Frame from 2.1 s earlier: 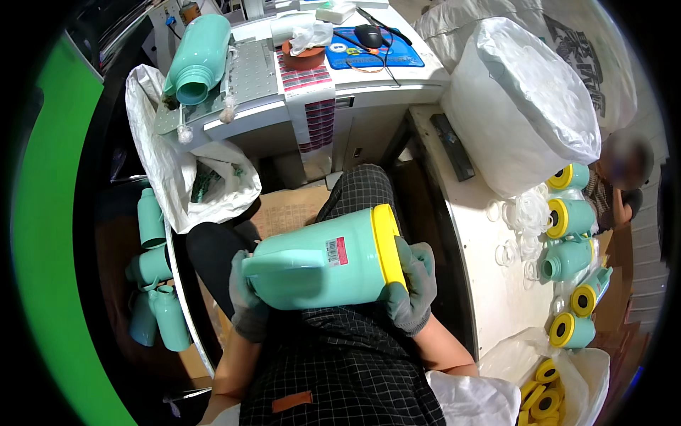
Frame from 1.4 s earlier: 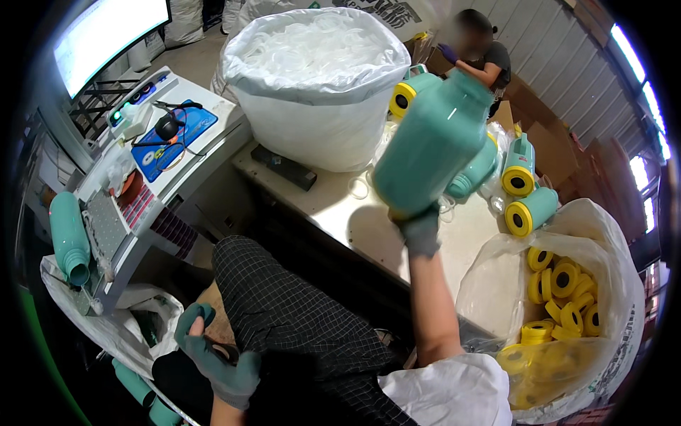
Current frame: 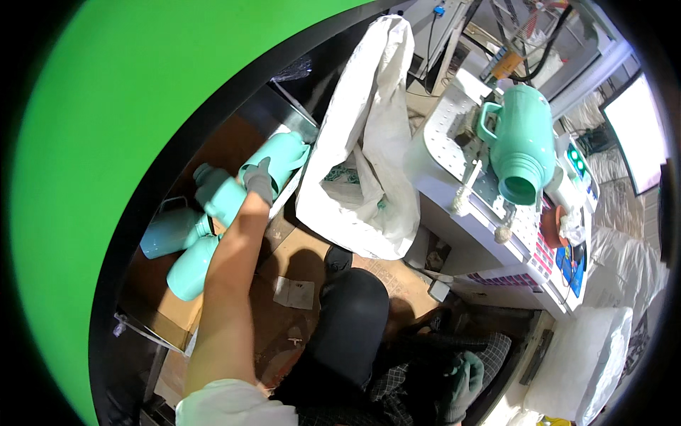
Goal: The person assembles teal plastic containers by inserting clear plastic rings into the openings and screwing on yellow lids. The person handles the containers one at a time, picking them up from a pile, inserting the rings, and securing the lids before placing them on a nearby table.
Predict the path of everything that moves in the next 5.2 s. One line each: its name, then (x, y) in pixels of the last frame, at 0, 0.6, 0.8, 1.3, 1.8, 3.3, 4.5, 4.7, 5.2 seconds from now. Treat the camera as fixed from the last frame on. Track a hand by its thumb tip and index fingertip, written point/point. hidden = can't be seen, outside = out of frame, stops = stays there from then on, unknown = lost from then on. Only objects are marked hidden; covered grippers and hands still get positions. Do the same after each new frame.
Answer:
teal plastic jug: (277, 160) (456, 400) (444, 423) (429, 414) outside outside (442, 421) outside outside
small teal plastic cross piece: hidden (478, 392) (435, 420) (465, 365) (490, 291) hidden hidden hidden hidden
left hand: (268, 162)/(262, 169) (348, 387)/(353, 375) outside/(468, 408) outside/(473, 419) outside/(456, 425) outside/(454, 425) (447, 402)/(449, 392) (429, 419)/(437, 405) outside/(477, 395)
right hand: (464, 361)/(464, 353) (458, 420)/(487, 365) outside/(449, 395) outside (467, 341)/(506, 313) (463, 423)/(471, 405) outside/(441, 413) outside outside

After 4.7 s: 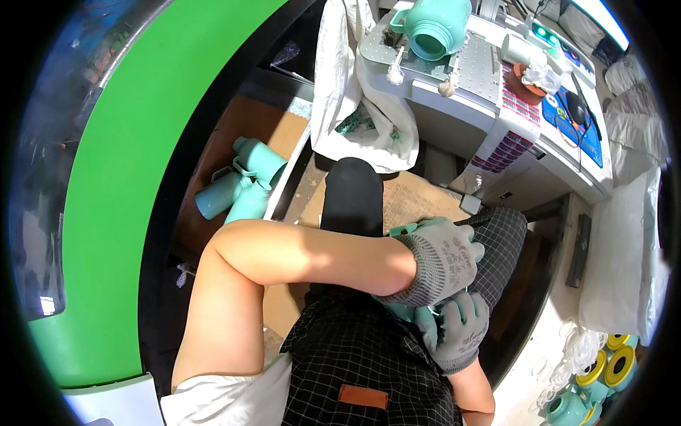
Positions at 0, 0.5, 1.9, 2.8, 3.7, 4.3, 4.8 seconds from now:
teal plastic jug: (436, 23) (436, 23) (436, 23) (441, 20) (403, 257) (410, 265) (416, 241)
teal plastic jug: (420, 277) (452, 303) (514, 293) (545, 281) (438, 12) (440, 19) (440, 19)
strip of red barcode stickers: (505, 146) (505, 146) (510, 165) (508, 144) stops
red barcode sticker: hidden hidden (495, 226) (568, 248) hidden hidden hidden
left hand: (430, 291)/(438, 275) (460, 313)/(484, 263) (483, 228)/(484, 222) (433, 80)/(452, 52) (413, 269)/(408, 215) (397, 250)/(409, 204) (437, 228)/(446, 186)
right hand: (417, 316)/(441, 311) (466, 349)/(496, 333) (471, 347)/(518, 342) (530, 347)/(555, 330) (419, 56)/(415, 20) (527, 289)/(558, 286) outside

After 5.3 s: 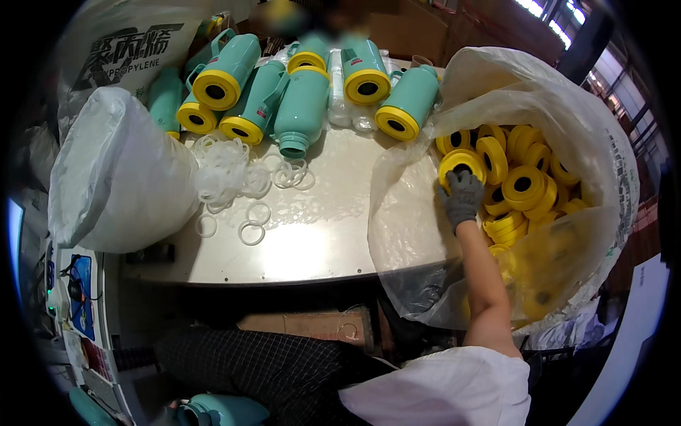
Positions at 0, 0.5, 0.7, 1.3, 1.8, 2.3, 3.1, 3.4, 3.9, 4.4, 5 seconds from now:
teal plastic jug: (223, 411) (224, 421) (225, 420) (225, 423) (224, 425) outside outside outside (305, 120) hidden hidden
yellow round lid: hidden hidden hidden (469, 198) (459, 188) (319, 230) (180, 394) (187, 363) hidden hidden hidden
red barcode sticker: hidden hidden hidden hidden hidden hidden (198, 409) (207, 398) hidden hidden hidden
left hand: (200, 413)/(174, 401) (202, 421)/(178, 413) (202, 416)/(179, 411) (201, 417)/(177, 408) (195, 419)/(176, 408) outside outside outside outside/(164, 417) outside outside
right hand: (442, 186)/(449, 175) (453, 154)/(477, 137) (488, 178)/(512, 174) (426, 191)/(437, 171) (454, 206)/(486, 195) (322, 242)/(322, 206) (199, 402)/(171, 381) (198, 366)/(191, 355) (334, 160)/(309, 156) (355, 96)/(360, 85) (173, 347)/(164, 339)

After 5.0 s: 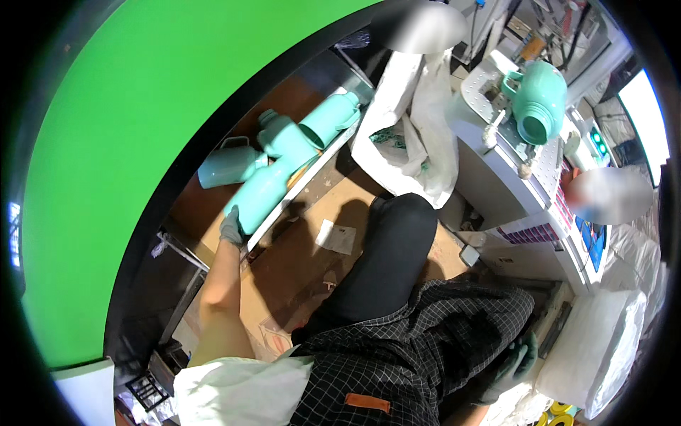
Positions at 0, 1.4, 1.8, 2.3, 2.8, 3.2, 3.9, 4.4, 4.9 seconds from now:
teal plastic jug: (259, 197) (437, 328) (445, 341) (481, 350) (486, 374) (476, 367) (481, 352) (467, 340) (484, 373)
clear plastic ring: hidden hidden hidden hidden (528, 385) (482, 347) hidden hidden hidden
left hand: (240, 199)/(246, 202) (446, 392)/(485, 370) (438, 390)/(488, 359) (451, 363)/(497, 334) (450, 355)/(495, 347) (448, 351)/(467, 337) (463, 343)/(485, 336) (455, 309)/(466, 301) (462, 330)/(490, 299)
right hand: (522, 350)/(529, 338) (452, 393)/(461, 384) (542, 364)/(558, 356) (494, 345)/(493, 344) (523, 381)/(520, 386) (481, 344)/(490, 334) (437, 354)/(461, 343) (441, 329)/(452, 324) (450, 383)/(481, 371)

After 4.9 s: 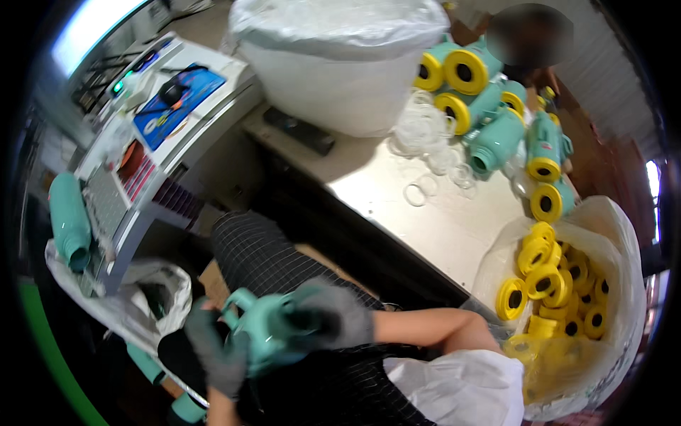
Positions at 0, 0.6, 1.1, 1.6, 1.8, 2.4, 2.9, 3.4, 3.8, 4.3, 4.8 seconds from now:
teal plastic jug: (69, 218) (69, 218) (69, 218) (69, 218) (69, 218) (69, 218) (71, 273) (206, 375) (209, 368) (242, 339) (246, 338)
teal plastic jug: (271, 330) (307, 211) (300, 224) (301, 246) (298, 249) (309, 233) (214, 153) (75, 206) stops
strip of red barcode stickers: (170, 198) (186, 195) (194, 207) (188, 213) (180, 198) stops
red barcode sticker: hidden hidden hidden (248, 264) (256, 256) (283, 206) (166, 137) hidden hidden hidden hidden
left hand: (244, 333)/(210, 305) (203, 226)/(182, 227) (220, 269)/(210, 262) (237, 274)/(239, 268) (245, 263)/(248, 257) (183, 271)/(149, 265) (118, 296)/(87, 295) (240, 357)/(201, 341) (242, 361)/(204, 341) (205, 342)/(181, 315) (200, 334)/(182, 310)
right hand: (302, 344)/(293, 304) (375, 251)/(381, 208) (357, 275)/(375, 222) (350, 299)/(365, 245) (345, 306)/(363, 251) (355, 282)/(375, 229) (256, 208)/(274, 140) (99, 251)/(74, 231) (98, 251)/(73, 240) (416, 221)/(437, 200) (497, 281)/(503, 270)

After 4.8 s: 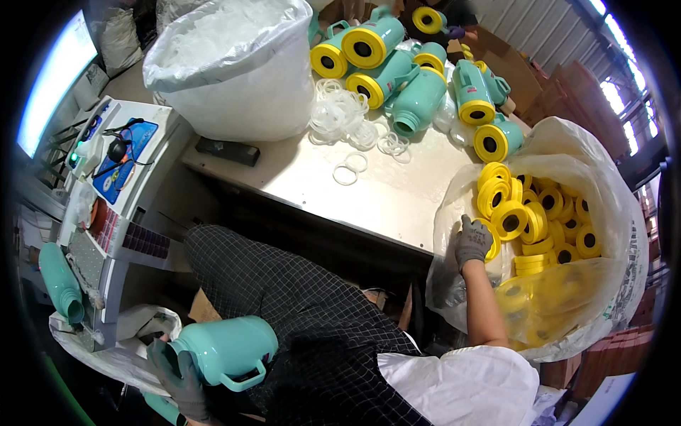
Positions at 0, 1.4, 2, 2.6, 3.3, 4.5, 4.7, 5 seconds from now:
teal plastic jug: (223, 351) (203, 340) (264, 312) (539, 112) hidden hidden hidden hidden
teal plastic jug: (162, 406) (162, 406) (162, 406) (162, 406) (172, 401) (163, 400) (185, 365) (215, 362)
yellow round lid: (484, 240) (196, 298) (275, 244) (528, 130) hidden hidden hidden hidden
left hand: (182, 357)/(163, 340) (204, 374)/(202, 356) (272, 390)/(244, 358) (224, 312)/(194, 290) (180, 410)/(193, 411) (186, 416)/(182, 415) (201, 389)/(191, 379) (253, 346)/(187, 320)
right hand: (461, 231)/(464, 218) (236, 310)/(213, 279) (286, 228)/(275, 247) (499, 113)/(496, 106) (236, 269)/(230, 263) (172, 327)/(173, 307) (163, 343)/(150, 299) (238, 346)/(204, 293)

